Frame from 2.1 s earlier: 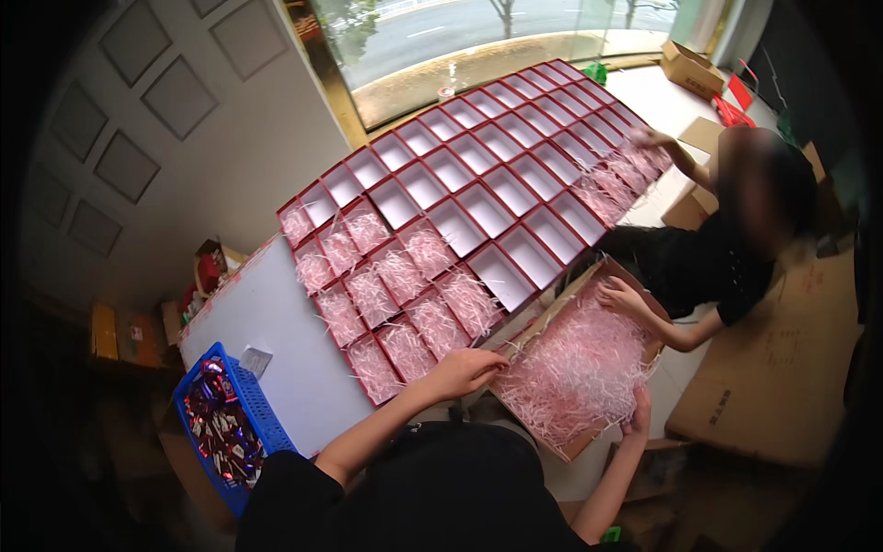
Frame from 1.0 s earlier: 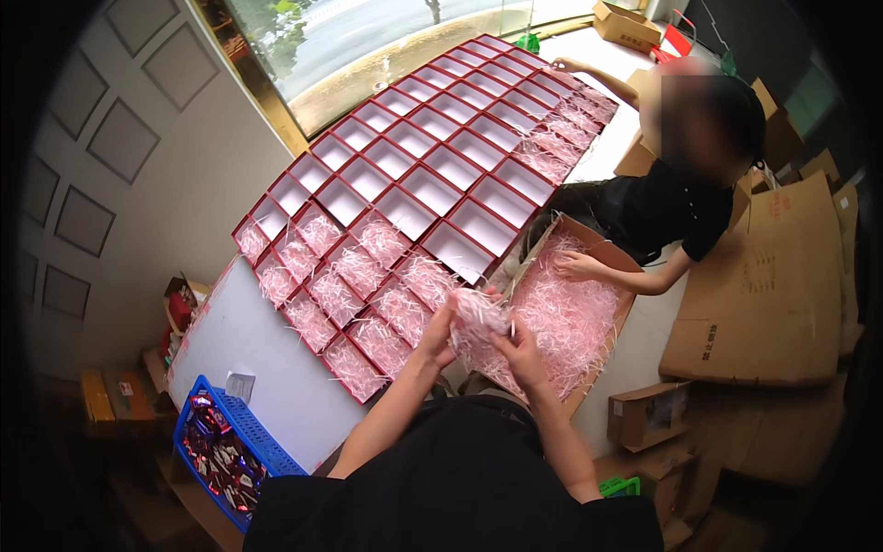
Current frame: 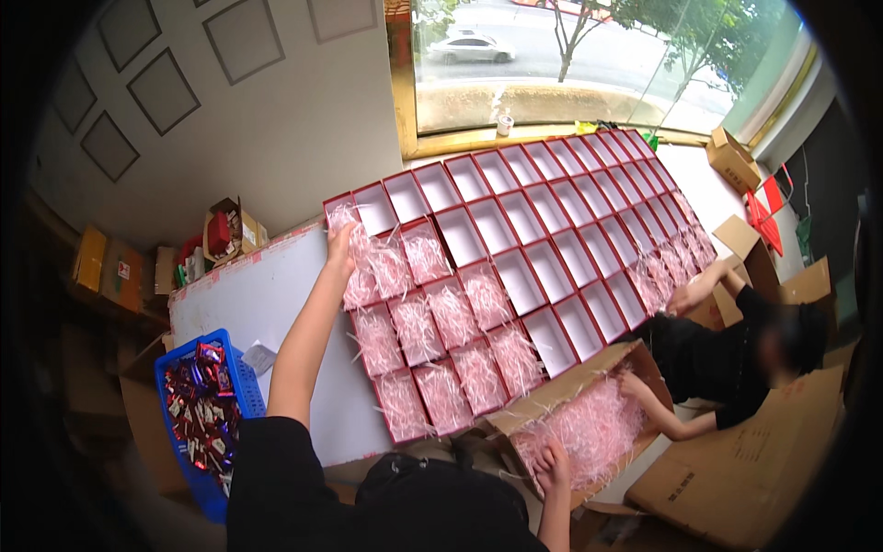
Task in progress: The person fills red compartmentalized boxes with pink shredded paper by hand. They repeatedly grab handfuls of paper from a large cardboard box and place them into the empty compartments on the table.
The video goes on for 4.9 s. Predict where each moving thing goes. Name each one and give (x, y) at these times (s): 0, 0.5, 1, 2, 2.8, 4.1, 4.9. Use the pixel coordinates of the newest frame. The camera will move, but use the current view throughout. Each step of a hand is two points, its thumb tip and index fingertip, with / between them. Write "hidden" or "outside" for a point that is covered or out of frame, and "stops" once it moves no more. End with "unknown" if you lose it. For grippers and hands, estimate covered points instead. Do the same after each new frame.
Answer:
handful of pink shredded paper: (350, 243) (375, 213) stops
handful of pink shredded paper: hidden hidden hidden hidden (613, 459) (370, 171) (402, 198)
left hand: (354, 222)/(347, 218) (388, 214)/(375, 207) (376, 225)/(372, 219) (485, 403)/(488, 393) (597, 475)/(611, 458) (372, 159)/(357, 160) (404, 198)/(403, 194)
right hand: (552, 442)/(551, 448) (565, 498)/(559, 503) (568, 508)/(559, 509) (559, 443)/(556, 449) (607, 463)/(605, 454) (548, 471)/(548, 466) (514, 494)/(515, 490)

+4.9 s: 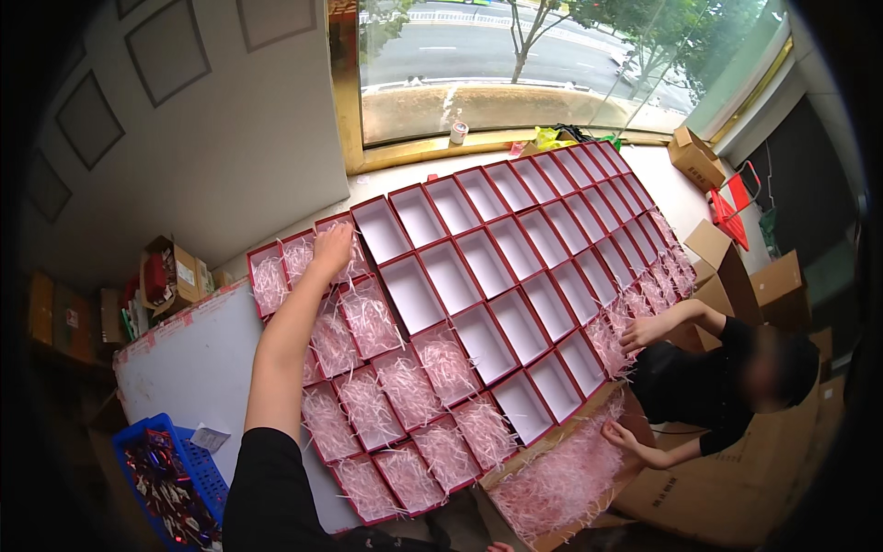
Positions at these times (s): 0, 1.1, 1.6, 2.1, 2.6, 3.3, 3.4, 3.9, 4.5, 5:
handful of pink shredded paper: hidden hidden hidden (569, 526) (522, 513) (503, 391) (501, 377) (512, 397) (507, 398) (518, 401)
left hand: (344, 242)/(342, 237) (453, 495)/(456, 487) (549, 542)/(567, 520) (555, 546)/(555, 538) (529, 480)/(526, 492) (506, 370)/(498, 364) (502, 354)/(486, 348) (512, 375)/(512, 381) (502, 412)/(502, 401) (474, 481)/(476, 465)
right hand: (498, 548)/(498, 542) (564, 490)/(556, 488) (555, 520)/(556, 521) (585, 529)/(578, 532) (553, 517)/(551, 499) (533, 520)/(527, 509) (538, 525)/(533, 515) (543, 532)/(539, 525) (550, 495)/(555, 485) (488, 501)/(490, 499)

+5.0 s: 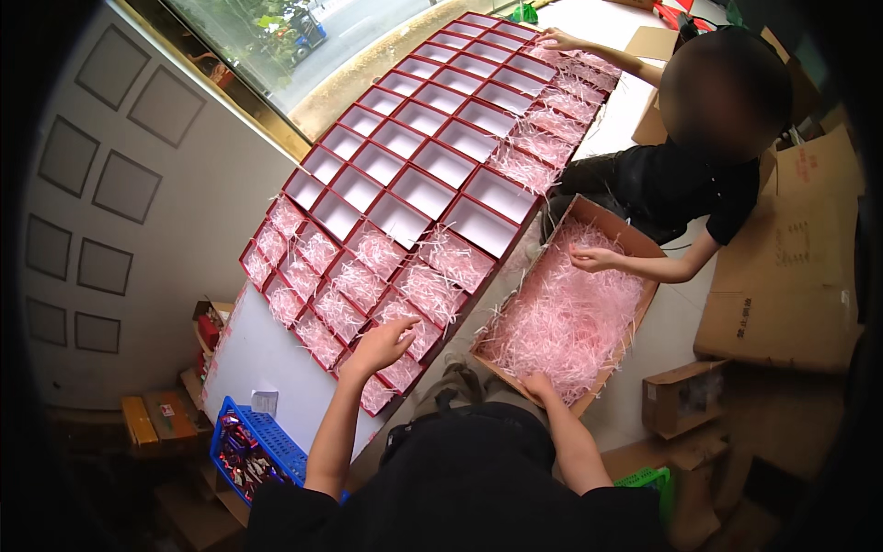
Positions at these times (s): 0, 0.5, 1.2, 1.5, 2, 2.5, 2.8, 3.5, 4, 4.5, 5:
handful of pink shredded paper: hidden (590, 325) (490, 343) (452, 356) (444, 365) (533, 344) (541, 338) (455, 319) (369, 223) (400, 220) (393, 222)
left hand: (413, 336)/(416, 323) (469, 344)/(473, 319) (473, 320)/(500, 324) (426, 307)/(429, 326) (426, 322)/(434, 328) (516, 319)/(518, 308) (554, 351)/(556, 338) (465, 330)/(461, 309) (372, 218)/(371, 218) (405, 213)/(406, 223) (390, 225)/(393, 230)
right hand: (519, 378)/(526, 376) (608, 316)/(602, 320) (511, 337)/(506, 335) (533, 341)/(542, 325) (523, 366)/(530, 368) (563, 357)/(568, 366) (551, 314)/(558, 320) (468, 340)/(464, 344) (497, 331)/(494, 326) (531, 374)/(529, 369) (552, 358)/(555, 353)

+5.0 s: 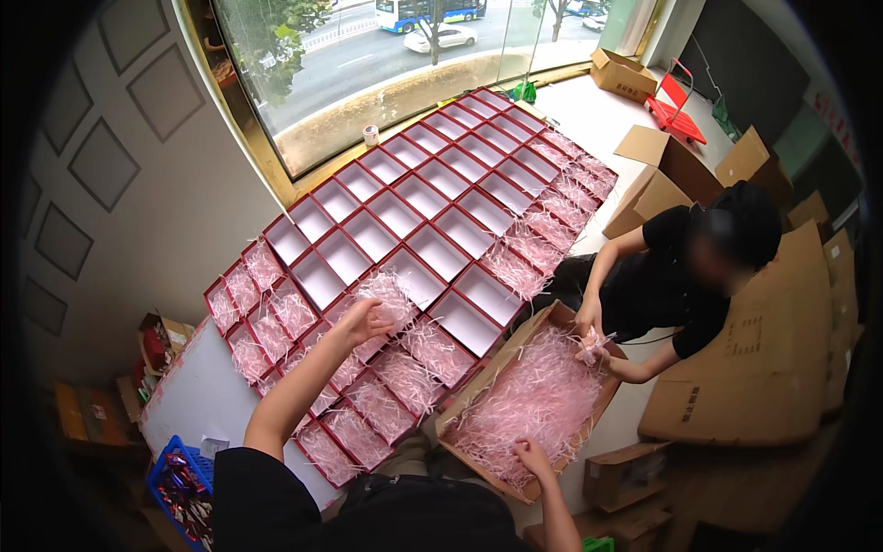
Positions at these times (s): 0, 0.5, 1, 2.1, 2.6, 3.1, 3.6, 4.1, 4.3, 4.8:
handful of pink shredded paper: hidden hidden hidden hidden hidden (529, 448) (510, 442) (447, 433) (428, 420) (280, 260)
left hand: (379, 302)/(378, 304) (388, 315)/(386, 316) (425, 291)/(405, 292) (388, 308)/(386, 306) (398, 385)/(406, 373) (513, 467)/(539, 434) (492, 432)/(504, 435) (428, 391)/(432, 409) (425, 387)/(425, 392) (281, 245)/(266, 241)
right hand: (514, 446)/(517, 441) (511, 456)/(510, 452) (517, 464)/(515, 459) (505, 455)/(517, 445) (519, 412)/(514, 416) (527, 457)/(530, 466) (536, 448)/(530, 452) (479, 426)/(477, 404) (432, 443)/(426, 423) (471, 457)/(463, 449)

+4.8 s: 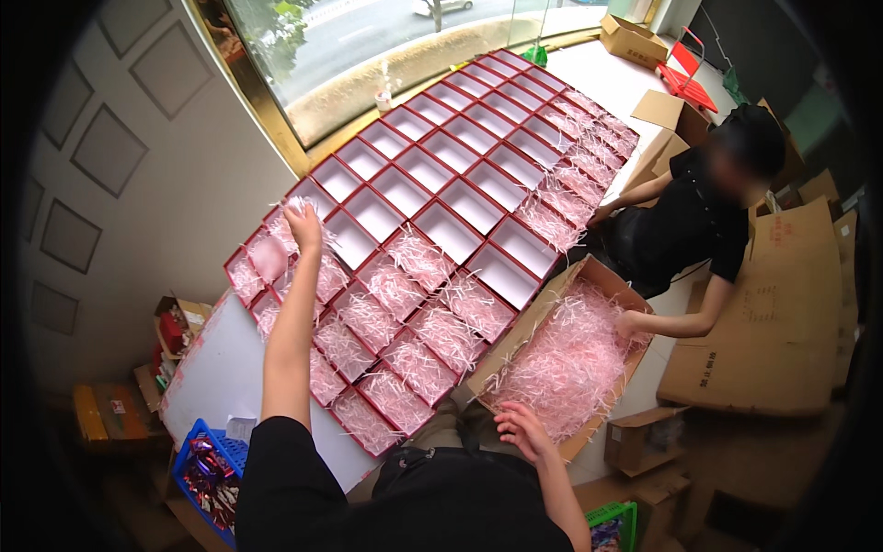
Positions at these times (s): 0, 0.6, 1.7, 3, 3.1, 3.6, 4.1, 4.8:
handful of pink shredded paper: (305, 221) (347, 243) stops
handful of pink shredded paper: hidden hidden hidden (557, 414) (566, 421) (577, 403) (546, 408) (502, 383)
left hand: (306, 204)/(289, 203) (340, 224)/(337, 225) (484, 399)/(486, 386) (534, 413)/(538, 408) (531, 430)/(533, 422) (539, 396)/(520, 395) (551, 409)/(529, 393) (473, 310)/(479, 334)
right hand: (513, 414)/(504, 406) (532, 437)/(527, 431) (528, 375)/(521, 376) (582, 402)/(578, 398) (597, 400)/(592, 392) (649, 398)/(642, 401) (526, 417)/(541, 378) (514, 395)/(521, 341)

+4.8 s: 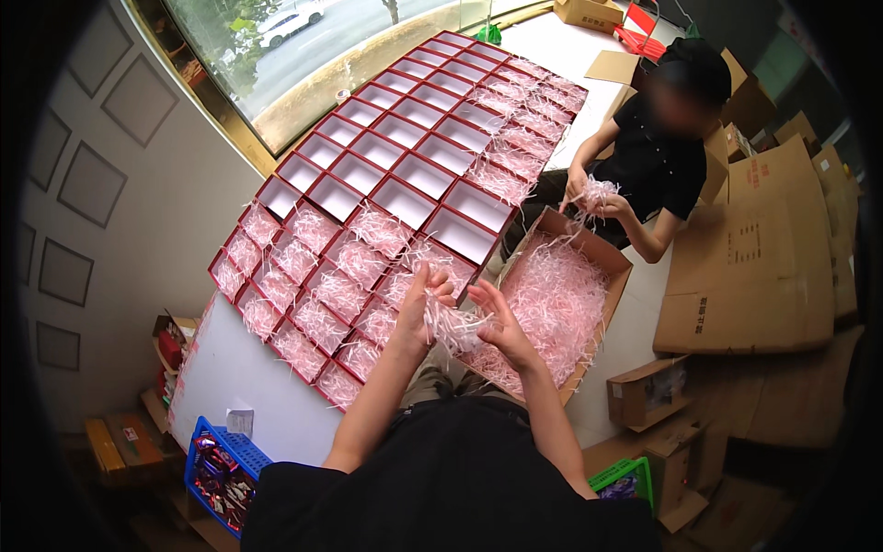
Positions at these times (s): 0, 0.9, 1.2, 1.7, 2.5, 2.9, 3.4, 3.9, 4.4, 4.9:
handful of pink shredded paper: (454, 323) (301, 157) (330, 187) (334, 206) (336, 198) stops
handful of pink shredded paper: hidden hidden hidden hidden hidden (559, 348) (540, 338) (520, 323) (491, 333) (466, 315)
left hand: (423, 261)/(431, 283) (309, 156)/(292, 151) (335, 181)/(318, 188) (337, 197)/(331, 188) (405, 331)/(409, 322) (489, 342)/(494, 324) (542, 373)/(552, 348) (490, 298)/(512, 300) (476, 282)/(477, 271) (466, 312)/(456, 294)
right hand: (470, 335)/(475, 286) (486, 348)/(481, 345) (508, 373)/(504, 370) (500, 368)/(498, 365) (496, 352)/(496, 352) (569, 343)/(565, 350) (543, 335)/(538, 331) (545, 333)/(542, 326) (522, 341)/(515, 323) (482, 324)/(477, 306)

